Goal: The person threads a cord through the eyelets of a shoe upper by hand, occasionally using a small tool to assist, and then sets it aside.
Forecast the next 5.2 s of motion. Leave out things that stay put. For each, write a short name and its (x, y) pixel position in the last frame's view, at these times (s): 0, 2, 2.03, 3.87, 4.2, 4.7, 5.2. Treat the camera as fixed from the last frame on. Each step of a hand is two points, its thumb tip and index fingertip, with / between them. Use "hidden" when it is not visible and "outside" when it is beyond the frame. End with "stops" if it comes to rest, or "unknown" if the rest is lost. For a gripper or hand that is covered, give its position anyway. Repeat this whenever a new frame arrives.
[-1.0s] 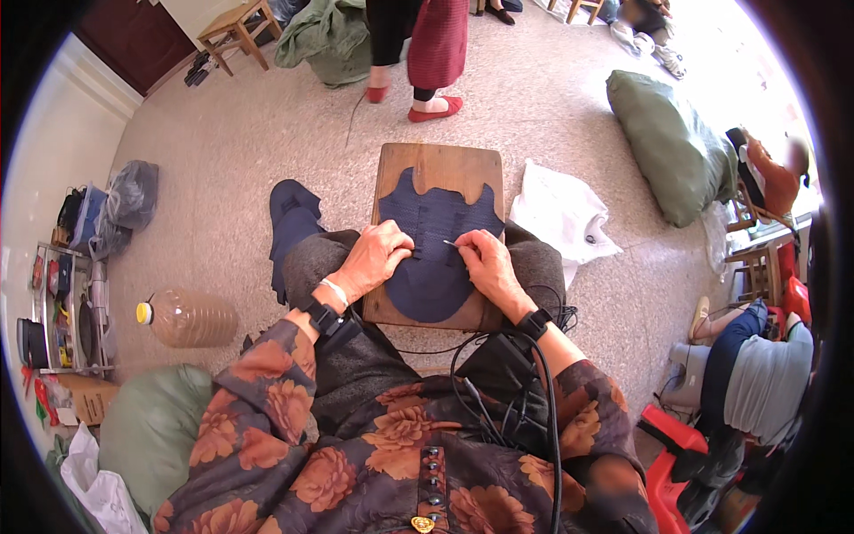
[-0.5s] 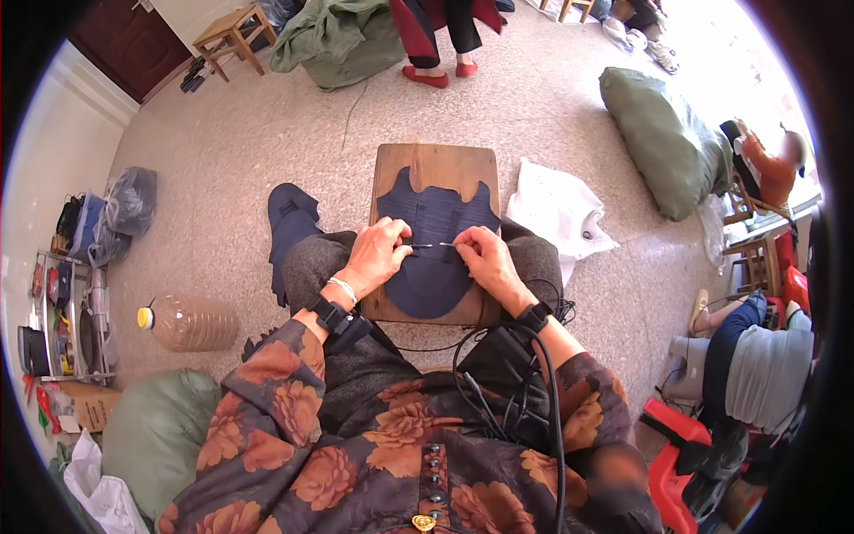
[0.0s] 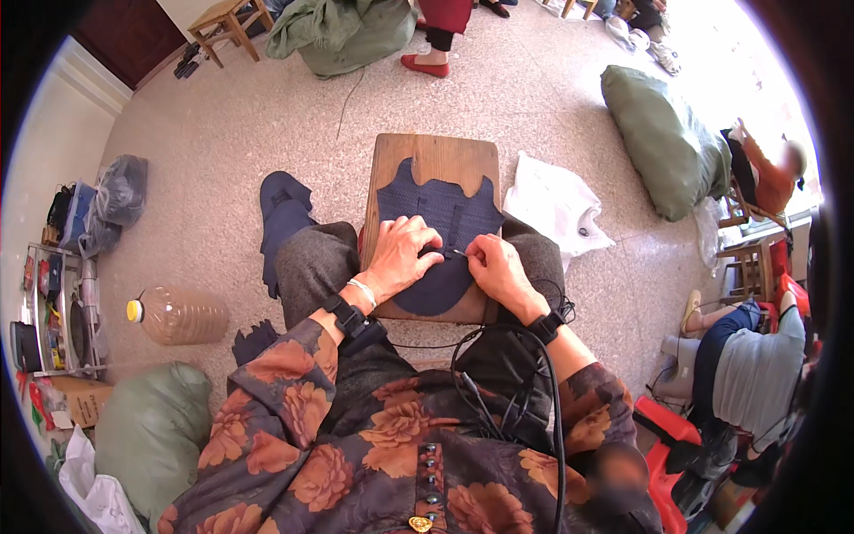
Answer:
thin black cord: (444, 251) (469, 295) (469, 296) (425, 339) (426, 339) (427, 334) (426, 332)
small metal lacing needle: (459, 252) (453, 244) (455, 244) hidden (427, 244) stops
left hand: (439, 259)/(436, 247) (440, 245)/(444, 241) (441, 244)/(443, 240) (434, 227)/(435, 224) (403, 227)/(404, 227) (405, 238)/(401, 237) (409, 240)/(404, 239)
right hand: (474, 254)/(474, 253) (463, 246)/(465, 246) (464, 245)/(465, 244) (441, 232)/(439, 228) (455, 228)/(449, 231) (448, 237)/(443, 238) (450, 236)/(446, 231)

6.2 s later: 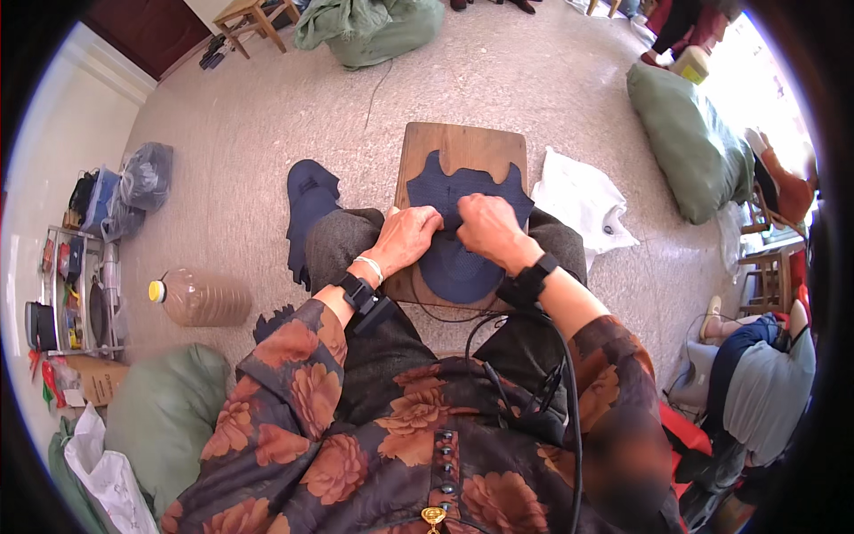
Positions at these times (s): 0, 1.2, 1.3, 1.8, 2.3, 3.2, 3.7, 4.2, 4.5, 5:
thin black cord: (454, 320) (465, 236) (465, 234) (450, 241) (451, 241) (464, 230) stops
left hand: (439, 218)/(435, 226) (421, 239)/(435, 238) (415, 241)/(430, 239) (413, 234)/(419, 232) (407, 236)/(412, 236) (435, 230)/(444, 225) (438, 235)/(446, 231) stops
right hand: (466, 220)/(470, 216) (477, 201)/(472, 186) (483, 193)/(484, 166) (442, 264)/(438, 248) (456, 245)/(452, 239) (464, 241)/(460, 233) stops

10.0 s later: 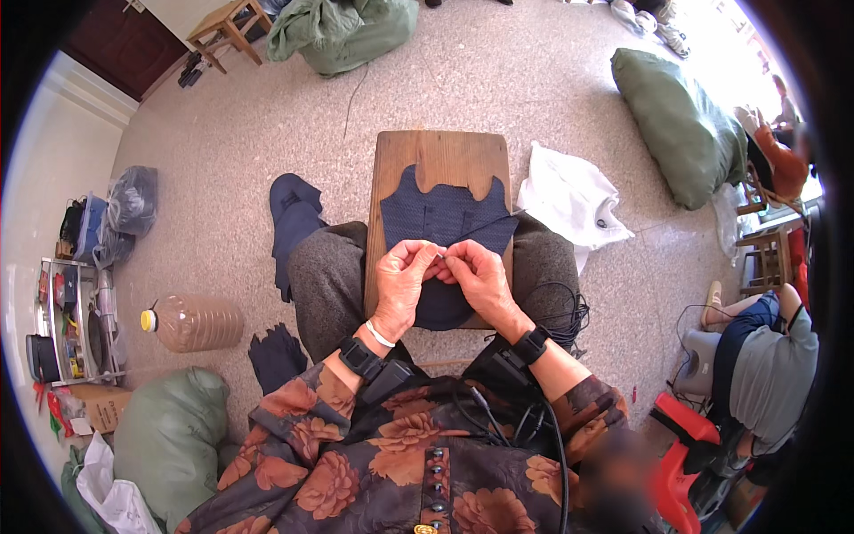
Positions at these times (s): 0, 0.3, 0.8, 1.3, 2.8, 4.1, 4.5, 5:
navy knit shoe upper: (444, 234) (444, 234) (444, 234) (449, 251) (442, 257) stops
thin black cord: (451, 243) (453, 244) (452, 244) (467, 255) (429, 244) (434, 242) (438, 225) (446, 250)
small metal lacing needle: hidden hidden hidden (525, 223) (372, 176) (413, 189) (408, 187) (485, 173)
left hand: (431, 246)/(435, 249) (434, 246)/(436, 249) (432, 238)/(438, 232) (443, 247)/(437, 243) (432, 219)/(435, 222) (441, 217)/(444, 223) (445, 210)/(458, 215) (412, 286)/(404, 264)
right hand: (447, 256)/(444, 260) (447, 256)/(443, 258) (478, 240)/(472, 233) (505, 217)/(487, 227) (460, 260)/(459, 248) (442, 262)/(444, 254) (432, 230)/(432, 233) (466, 220)/(458, 231)

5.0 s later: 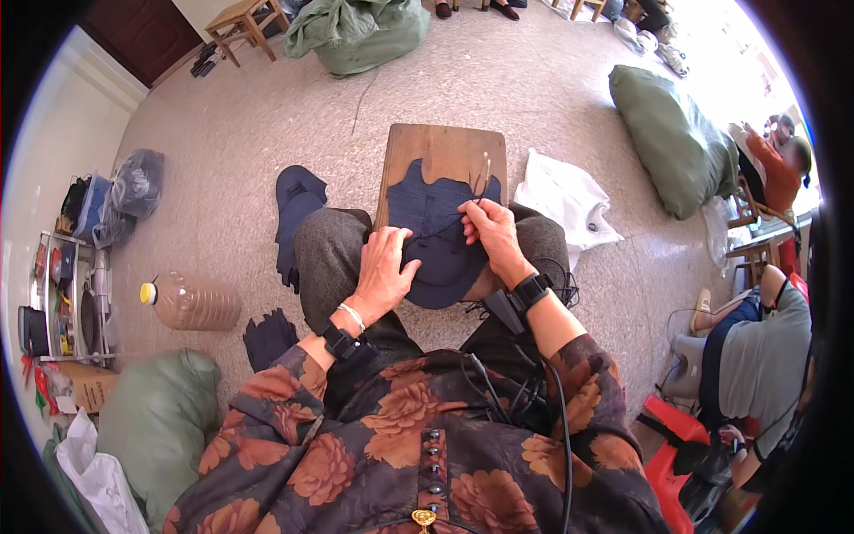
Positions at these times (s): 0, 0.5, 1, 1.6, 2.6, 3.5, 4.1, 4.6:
navy knit shoe upper: (440, 234) (442, 231) (447, 218) (448, 210) (446, 217) stops
thin black cord: (448, 230) (451, 225) (452, 216) (471, 195) (487, 190) (470, 204) (466, 198) (454, 201)
small metal lacing needle: (487, 163) (499, 162) (503, 167) (499, 101) (553, 104) (490, 151) (483, 137) (476, 134)
left hand: (415, 261)/(410, 239) (415, 261)/(405, 258) (434, 252)/(441, 243) (432, 273)/(443, 251) (436, 272)/(440, 250) (435, 272)/(440, 250) (438, 266)/(433, 225) (438, 274)/(442, 243)
right hand: (468, 203)/(460, 213) (477, 202)/(468, 209) (482, 197)/(473, 205) (496, 135)/(493, 149) (526, 146)/(512, 150) (455, 219)/(463, 220) (457, 218)/(467, 219) (455, 216)/(458, 214)

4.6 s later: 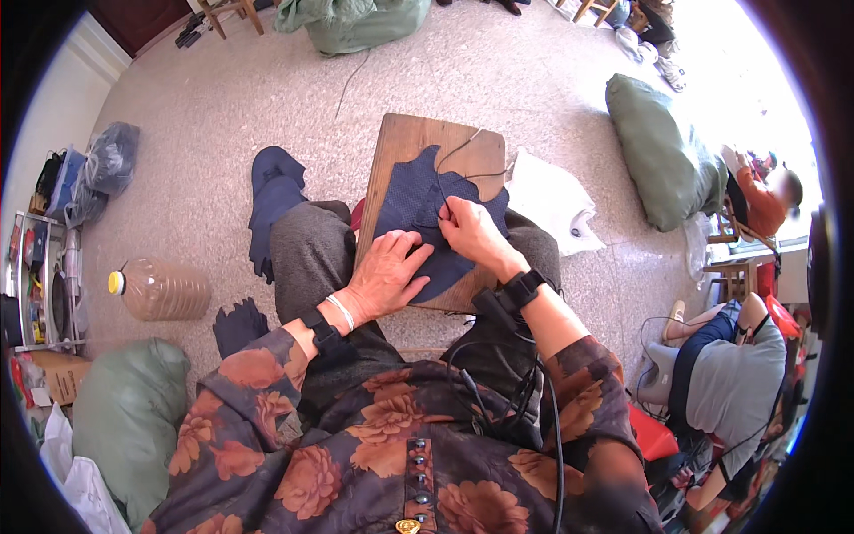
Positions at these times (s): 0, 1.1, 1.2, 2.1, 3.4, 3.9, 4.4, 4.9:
navy knit shoe upper: (432, 224) (442, 224) (443, 222) (439, 244) (439, 244) (439, 244) (427, 234) (430, 221)
thin black cord: (444, 203) (456, 192) (463, 180) (480, 168) (466, 178) (449, 187) (432, 195) (449, 176)
small metal lacing needle: (475, 133) (487, 121) (512, 98) (552, 102) (552, 139) (551, 152) hidden hidden
left hand: (424, 280)/(430, 248) (424, 272)/(430, 244) (425, 272)/(430, 244) (434, 232)/(439, 205) (473, 172)/(485, 169) (475, 161)/(482, 157) (428, 175)/(422, 176) (411, 227)/(416, 203)
right hand: (444, 218)/(447, 216) (471, 163)/(477, 165) (475, 155)/(481, 159) (504, 133)/(494, 133) (534, 150)/(506, 145) (461, 209)/(455, 200) (452, 207)/(453, 211) (426, 223)/(424, 216)

